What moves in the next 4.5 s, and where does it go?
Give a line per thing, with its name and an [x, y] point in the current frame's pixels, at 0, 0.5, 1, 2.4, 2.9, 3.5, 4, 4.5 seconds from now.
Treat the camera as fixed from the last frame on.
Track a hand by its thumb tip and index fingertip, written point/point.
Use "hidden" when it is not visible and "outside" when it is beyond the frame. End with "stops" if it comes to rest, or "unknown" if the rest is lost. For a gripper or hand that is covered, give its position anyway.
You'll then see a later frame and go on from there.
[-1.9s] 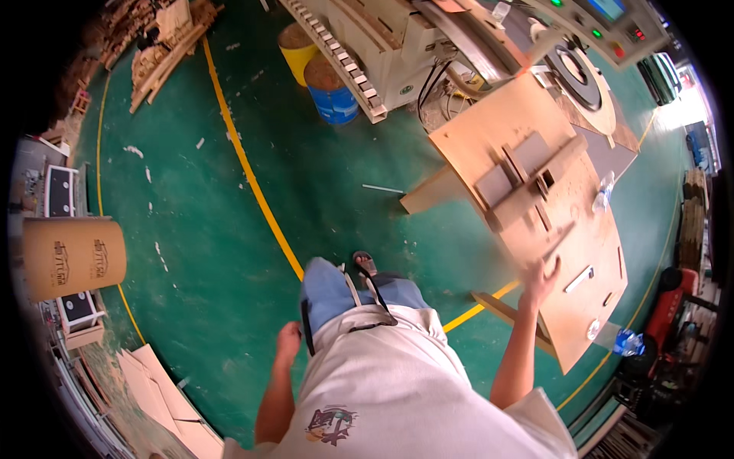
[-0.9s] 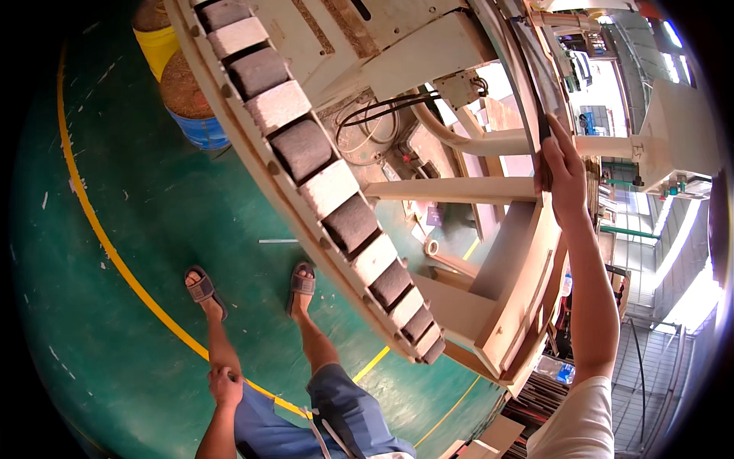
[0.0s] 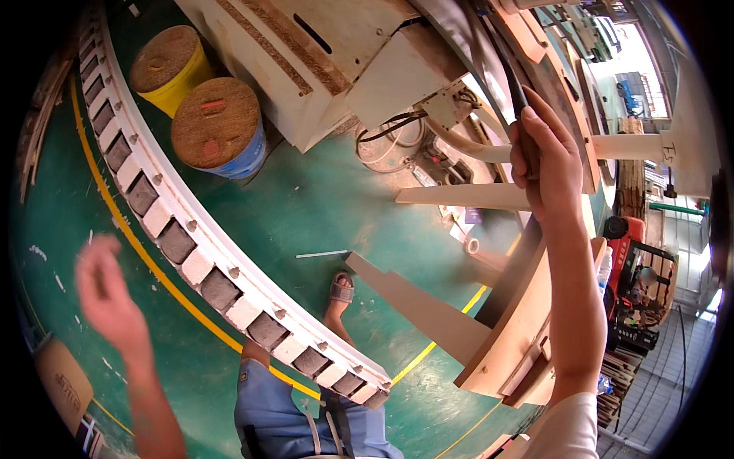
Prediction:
dark metal chisel with wooden handle: [520, 103] [475, 66] [470, 55] [441, 36] [443, 46] [435, 38] [435, 43] [432, 32]
left hand: [105, 269]/[104, 250] [494, 93]/[453, 61] [476, 80]/[453, 56] [443, 45]/[431, 23] [441, 59]/[435, 35] [435, 49]/[430, 31] [436, 58]/[429, 38] [431, 32]/[425, 20]
right hand: [525, 105]/[515, 87] [486, 106]/[474, 90] [472, 101]/[468, 88] [439, 56]/[439, 51] [434, 68]/[438, 66] [427, 64]/[431, 64] [424, 65]/[427, 65] [418, 53]/[422, 52]

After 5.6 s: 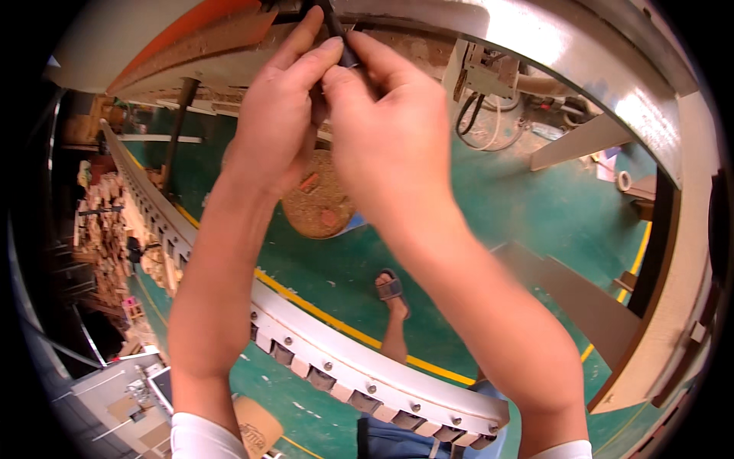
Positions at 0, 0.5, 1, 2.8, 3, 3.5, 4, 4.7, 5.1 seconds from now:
dark metal chisel with wooden handle: [345, 53] [394, 36] [403, 48] [509, 30] [506, 40] [514, 43] [499, 39] [485, 33] outside
left hand: [328, 44]/[330, 20] [393, 59]/[353, 23] [398, 81]/[340, 21] [495, 63]/outside [487, 65]/outside [516, 92]/[462, 9] [501, 85]/[443, 2] [471, 65]/outside [463, 68]/outside
right hand: [358, 67]/[344, 61] [428, 138]/[427, 69] [449, 140]/[445, 63] [540, 42]/[503, 5] [532, 39]/[502, 3] [535, 41]/[507, 4] [530, 40]/[500, 3] [525, 31]/outside [517, 27]/outside

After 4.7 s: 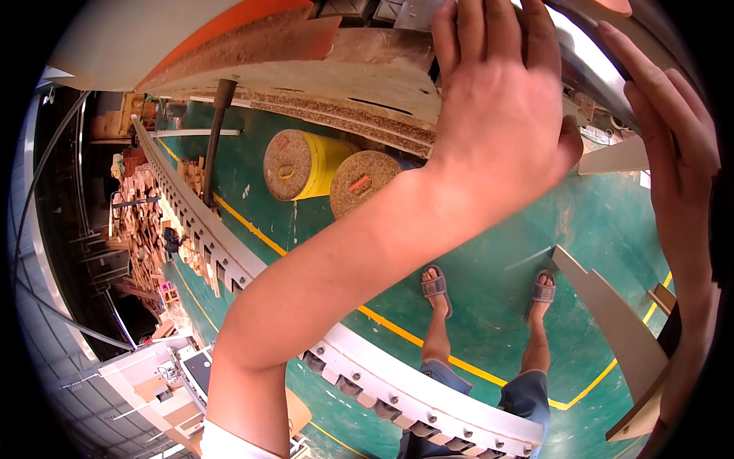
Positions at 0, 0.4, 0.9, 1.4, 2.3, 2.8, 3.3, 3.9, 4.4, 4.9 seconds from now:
dark metal chisel with wooden handle: [591, 76] [563, 18] [556, 18] [582, 28] [579, 40] [545, 25] [570, 40] [573, 44] [574, 47] hidden
left hand: [567, 103]/outside [558, 105]/outside [557, 102]/outside [567, 119]/outside [551, 112]/outside [557, 100]/outside [564, 110]/outside [543, 95]/outside [567, 126]/outside [549, 94]/outside
right hand: [632, 86]/[601, 34] [626, 80]/[591, 27] [627, 77]/[592, 24] [629, 87]/[601, 43] [616, 90]/[598, 59] [604, 79]/[588, 54] [607, 89]/[598, 69] [588, 80]/[588, 75] unknown

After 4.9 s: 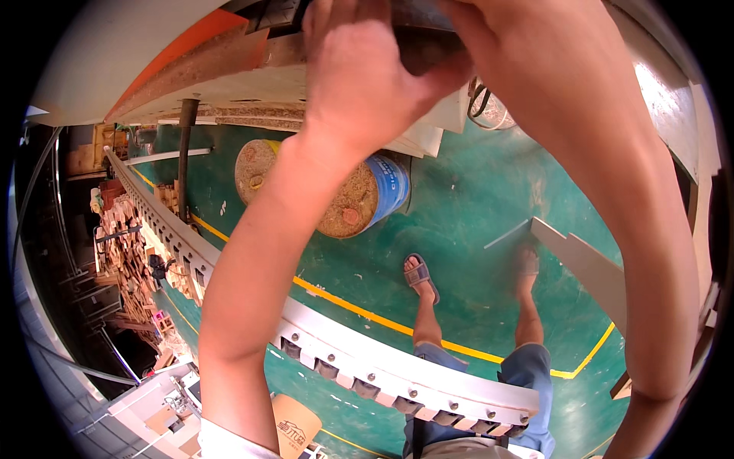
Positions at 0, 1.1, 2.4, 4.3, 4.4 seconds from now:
left hand: [467, 60]/outside [400, 86]/[382, 47] [439, 35]/outside [268, 29]/[294, 51] [271, 28]/[296, 51]
right hand: [490, 30]/[491, 26] [451, 47]/[456, 46] [471, 47]/[474, 34] [330, 105]/[345, 51] [330, 101]/[346, 49]

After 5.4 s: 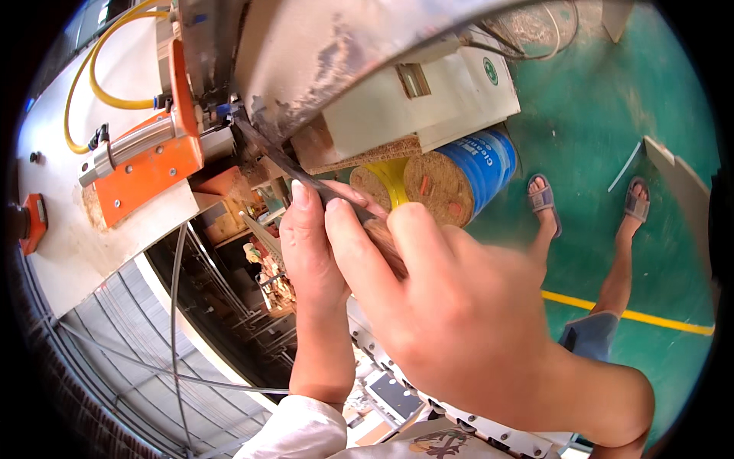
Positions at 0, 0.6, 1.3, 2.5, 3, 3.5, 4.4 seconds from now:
dark metal chisel with wooden handle: [333, 197] [372, 250] [388, 237] [300, 147] [294, 143] hidden hidden
left hand: [283, 187]/[350, 202] [324, 218]/[406, 254] [324, 202]/[416, 235] [258, 155]/[288, 140] [269, 149]/[300, 106] [271, 104]/[302, 100] [291, 114]/[325, 84]
right hand: [390, 273]/[361, 211] [436, 327]/[405, 289] [453, 308]/[430, 247] [362, 220]/[328, 166] [375, 194]/[337, 138] [387, 165]/[343, 101] [406, 170]/[363, 97]

